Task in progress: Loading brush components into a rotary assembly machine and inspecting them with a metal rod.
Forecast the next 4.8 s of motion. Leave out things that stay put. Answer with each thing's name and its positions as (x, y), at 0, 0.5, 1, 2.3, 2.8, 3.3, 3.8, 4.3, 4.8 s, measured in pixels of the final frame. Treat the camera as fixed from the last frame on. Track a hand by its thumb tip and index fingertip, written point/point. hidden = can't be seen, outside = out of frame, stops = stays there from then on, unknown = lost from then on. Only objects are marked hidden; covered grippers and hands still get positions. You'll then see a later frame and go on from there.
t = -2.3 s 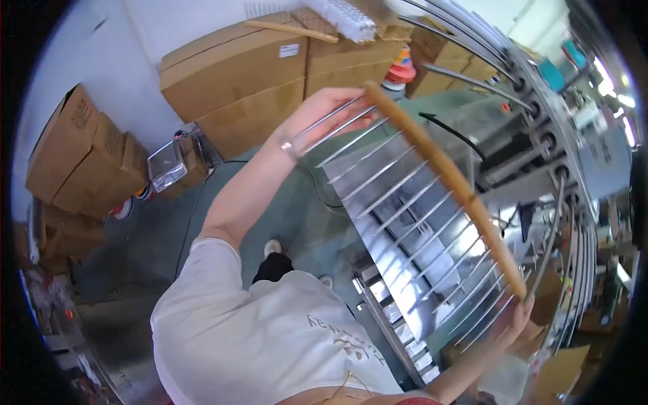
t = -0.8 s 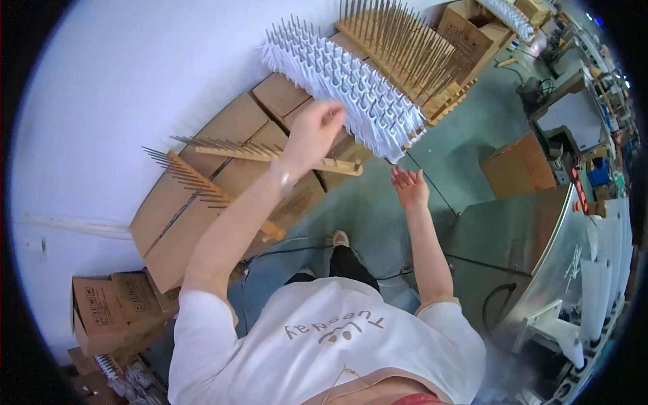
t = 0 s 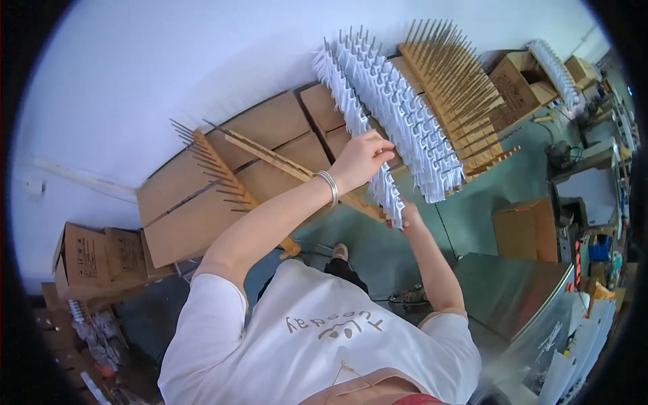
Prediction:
empty wooden rack with metal pins: (294, 169) (294, 169) (262, 180) (293, 195) (227, 136) stops
wooden pin rack loaded with white pieces: (359, 127) (336, 144) (374, 175) (329, 383) (311, 400) outside outside outside outside
left hand: (391, 157)/(390, 149) (357, 183)/(359, 169) (296, 251)/(311, 229) (300, 214)/(298, 220) outside outside outside outside outside
right hand: (397, 188)/(384, 201) (366, 201)/(351, 212) (388, 254)/(378, 248) (271, 395)/(258, 384) outside/(252, 404) outside outside outside unknown

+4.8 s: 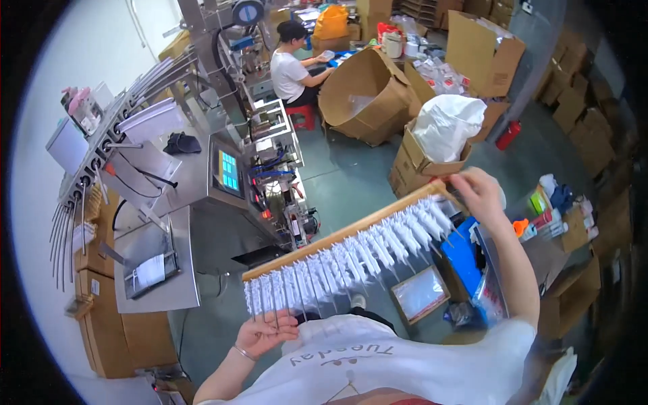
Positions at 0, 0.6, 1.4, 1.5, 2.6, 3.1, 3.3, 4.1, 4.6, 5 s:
wooden pin rack loaded with white pieces: (349, 251) (323, 229) (315, 208) (312, 215) (174, 246) (177, 235) (162, 240) (128, 232) (128, 238) (129, 239)
left hand: (269, 329)/(286, 312) (246, 290)/(266, 279) (221, 250)/(241, 255) (219, 255)/(239, 260) (114, 302)/(117, 306) (118, 300)/(124, 301) (110, 298)/(116, 304) (83, 269)/(85, 266) (83, 278)/(85, 274) (86, 270)/(91, 274)
right hand: (455, 180)/(457, 180) (427, 181)/(426, 209) (421, 162)/(423, 189) (422, 157)/(424, 184) (233, 207)/(236, 241) (235, 191)/(242, 219) (209, 183)/(217, 210) (141, 208)/(148, 230) (157, 214)/(165, 235) (161, 209)/(166, 229)

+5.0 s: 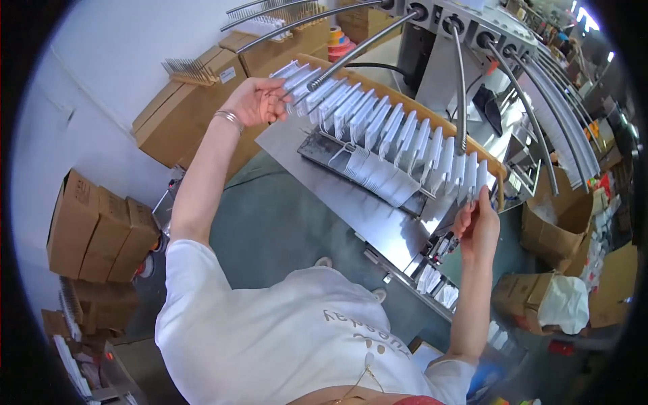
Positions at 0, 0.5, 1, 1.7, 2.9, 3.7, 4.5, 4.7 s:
metal transfer rod: (383, 169) (383, 169) (383, 169) (383, 169) (364, 180) (397, 272) (272, 225) (267, 198)
bunch of white strips: (383, 178) (383, 178) (383, 178) (383, 178) (353, 185) (393, 265) (287, 232) (276, 215)
left hand: (279, 78)/(283, 91) (280, 89)/(280, 105) (266, 81)/(274, 89) (254, 97)/(266, 102) (291, 161)/(294, 146) (323, 222)/(326, 211) (274, 168)/(298, 176) (262, 132)/(277, 125)
right hand: (490, 187)/(476, 208) (500, 191)/(482, 209) (489, 187)/(467, 208) (481, 190)/(454, 213) (407, 206)/(405, 203) (447, 294)/(449, 287) (291, 303)/(301, 295) (269, 294)/(285, 288)

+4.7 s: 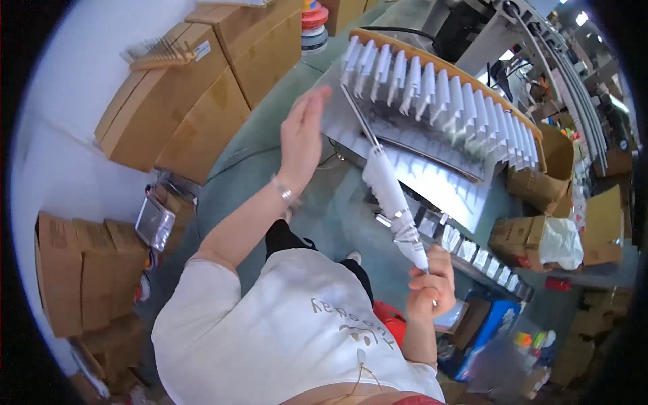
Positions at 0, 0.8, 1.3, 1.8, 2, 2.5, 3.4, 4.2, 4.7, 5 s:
metal transfer rod: (390, 187) (325, 141) (339, 116) (342, 129) (347, 121) (350, 146) (409, 333) (519, 261) (553, 263) (567, 261)
bunch of white strips: (395, 206) (318, 174) (329, 107) (333, 123) (337, 114) (341, 141) (414, 340) (531, 263) (561, 265) (570, 258)
left hand: (333, 101)/(342, 93) (342, 53)/(354, 50) (349, 70)/(359, 76) (354, 92)/(363, 87) (359, 85)/(369, 77) (355, 88)/(366, 88) (469, 318)/(460, 327) (549, 226)/(546, 235) (562, 240)/(554, 239) (557, 293)/(554, 292)
right hand: (427, 297)/(415, 283) (269, 266)/(273, 265) (325, 196)/(316, 207) (311, 230)/(307, 238) (318, 220)/(315, 230) (340, 251)/(322, 255) (429, 367)/(437, 364) (546, 225)/(542, 221) (570, 228)/(566, 229) (572, 225)/(568, 227)

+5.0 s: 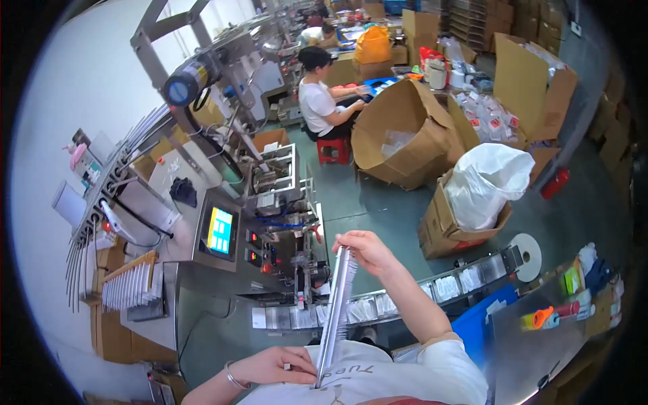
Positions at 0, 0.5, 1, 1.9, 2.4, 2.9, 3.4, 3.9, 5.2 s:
metal transfer rod: (332, 314) (288, 271) (201, 240) (180, 159) (162, 169) (129, 184) (173, 171) (185, 175) (231, 318)
bunch of white strips: (338, 304) (284, 276) (199, 248) (188, 169) (160, 183) (133, 189) stops
left hand: (309, 381)/(317, 376) (239, 324)/(240, 320) (162, 268)/(157, 260) (141, 189)/(125, 175) (158, 208)/(137, 202) (188, 247)/(167, 239) (168, 209)/(163, 208) (156, 182)/(151, 189) (221, 261)/(224, 251)
right hand: (341, 236)/(339, 244) (356, 194)/(349, 200) (285, 179)/(281, 179) (255, 136)/(247, 129) (209, 163)/(199, 155) (156, 172)/(149, 172) (197, 166)/(189, 165) (227, 190)/(224, 171) (254, 315)/(234, 280)

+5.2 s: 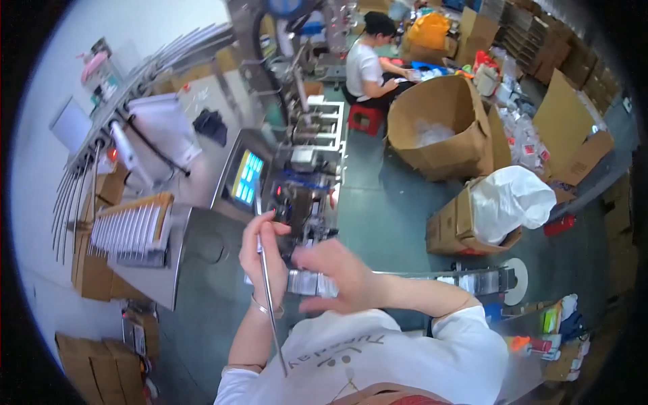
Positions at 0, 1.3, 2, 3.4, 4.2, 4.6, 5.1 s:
metal transfer rod: (269, 299) (97, 278) (99, 278) (98, 291) (101, 282) (100, 314) (134, 371)
second bunch of white strips: hidden (101, 232) (101, 232) (96, 291) (102, 283) (103, 314) (144, 373)
left hand: (267, 227)/(272, 215) (100, 251)/(104, 244) (108, 223)/(110, 219) (105, 269)/(109, 268) (107, 251)/(109, 247) (104, 273)/(106, 275) (165, 376)/(167, 379)
right hand: (306, 303)/(295, 260) (103, 311)/(107, 304) (84, 317)/(92, 317) (86, 326)/(96, 327) (91, 327)/(101, 325) (95, 351)/(105, 350) (116, 368)/(113, 366)

